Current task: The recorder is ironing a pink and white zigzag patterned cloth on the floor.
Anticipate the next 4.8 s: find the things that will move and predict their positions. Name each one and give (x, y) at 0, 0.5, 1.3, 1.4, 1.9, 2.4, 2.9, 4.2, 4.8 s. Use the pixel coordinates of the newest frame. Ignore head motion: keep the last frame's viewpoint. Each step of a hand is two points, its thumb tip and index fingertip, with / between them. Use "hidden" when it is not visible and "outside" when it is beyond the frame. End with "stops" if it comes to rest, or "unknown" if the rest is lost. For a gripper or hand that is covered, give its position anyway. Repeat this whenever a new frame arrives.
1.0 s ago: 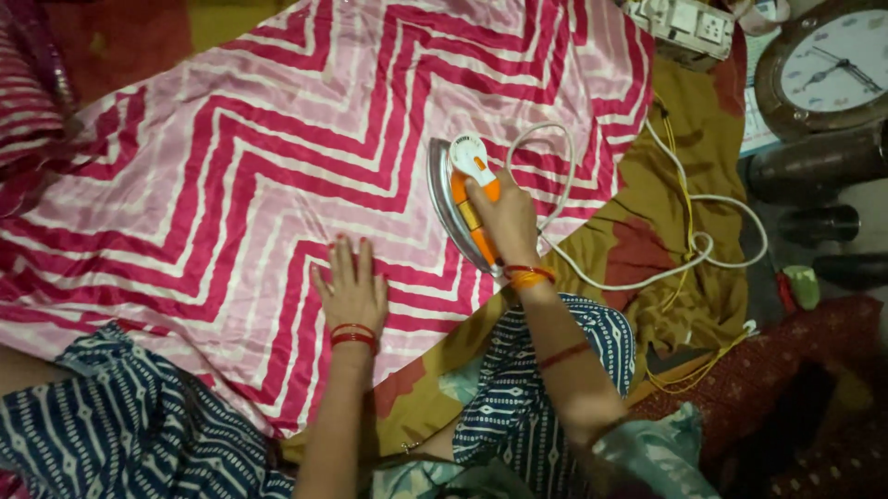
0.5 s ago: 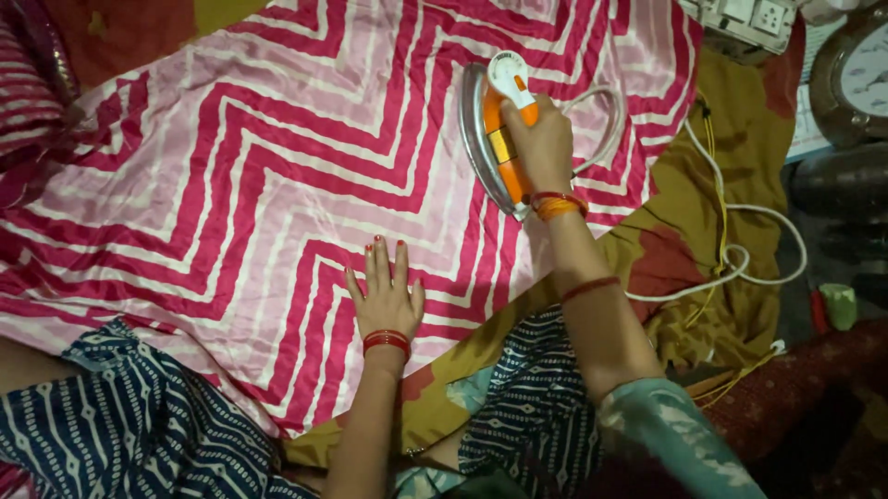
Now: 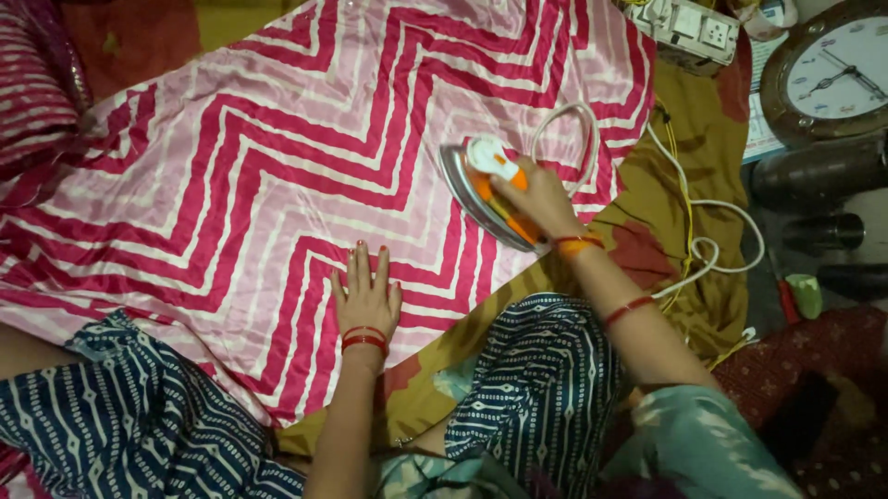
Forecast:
orange and white electric iron: (494, 195) (500, 206) (475, 236) (468, 244) (450, 234) (446, 237) (455, 253) (451, 275) (500, 239)
left hand: (394, 283)/(380, 247) (393, 285)/(379, 248) (386, 293)/(374, 257) (386, 292)/(373, 255) (381, 300)/(369, 266) (379, 306)/(369, 271) (373, 313)/(361, 279) (362, 316)/(337, 285) (373, 330)/(345, 298)
right hand: (495, 177)/(511, 162) (501, 201)/(516, 179) (480, 245)/(485, 232) (467, 256)/(481, 242) (451, 222)/(460, 218) (445, 231)/(456, 227) (455, 252)/(465, 244) (454, 283)/(455, 272) (502, 236)/(507, 228)

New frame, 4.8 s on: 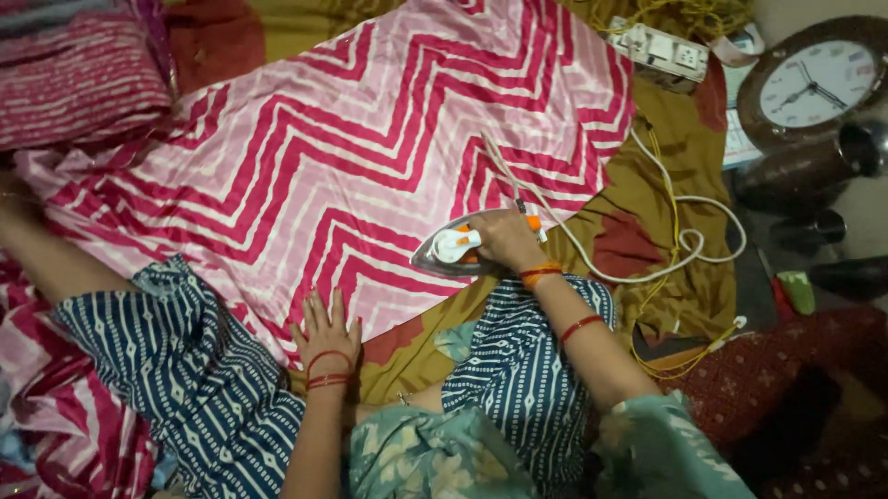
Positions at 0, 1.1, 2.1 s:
orange and white electric iron: (472, 243) (610, 180) (624, 218)
left hand: (358, 320)/(336, 288) (338, 305)/(306, 281) (328, 313)/(293, 291)
right hand: (475, 241)/(477, 233) (618, 201)/(635, 196) (633, 232)/(636, 234)

